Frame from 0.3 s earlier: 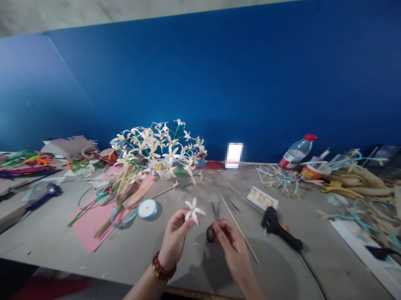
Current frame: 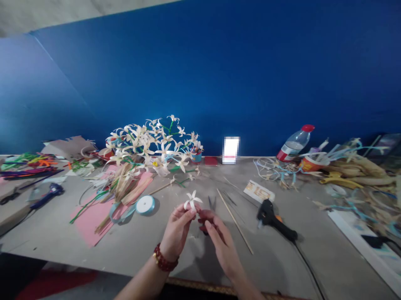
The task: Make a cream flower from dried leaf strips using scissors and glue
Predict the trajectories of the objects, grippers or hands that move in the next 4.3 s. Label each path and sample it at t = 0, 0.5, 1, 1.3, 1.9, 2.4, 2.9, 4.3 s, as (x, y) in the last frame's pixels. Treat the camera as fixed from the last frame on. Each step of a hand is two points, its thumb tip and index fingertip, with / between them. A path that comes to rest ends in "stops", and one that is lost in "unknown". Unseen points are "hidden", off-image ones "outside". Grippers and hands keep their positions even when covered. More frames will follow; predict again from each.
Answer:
cream dried-leaf flower: (192, 201) (208, 205) (182, 194) (175, 191) (187, 189) (194, 193) (197, 194) (177, 187)
black-handled scissors: (209, 216) (209, 216) (211, 217) (213, 219) (221, 228) (216, 222) (215, 222) (224, 211)
left hand: (195, 209)/(194, 212) (211, 215)/(207, 219) (185, 202)/(183, 205) (178, 200)/(177, 202) (188, 197)/(186, 199) (192, 199)/(187, 205) (194, 201)/(190, 206) (176, 198)/(174, 200)
right hand: (207, 221)/(200, 216) (215, 228)/(213, 240) (211, 227)/(210, 221) (217, 229)/(220, 226) (221, 237)/(225, 232) (219, 232)/(223, 229) (219, 231)/(223, 231) (219, 218)/(229, 222)

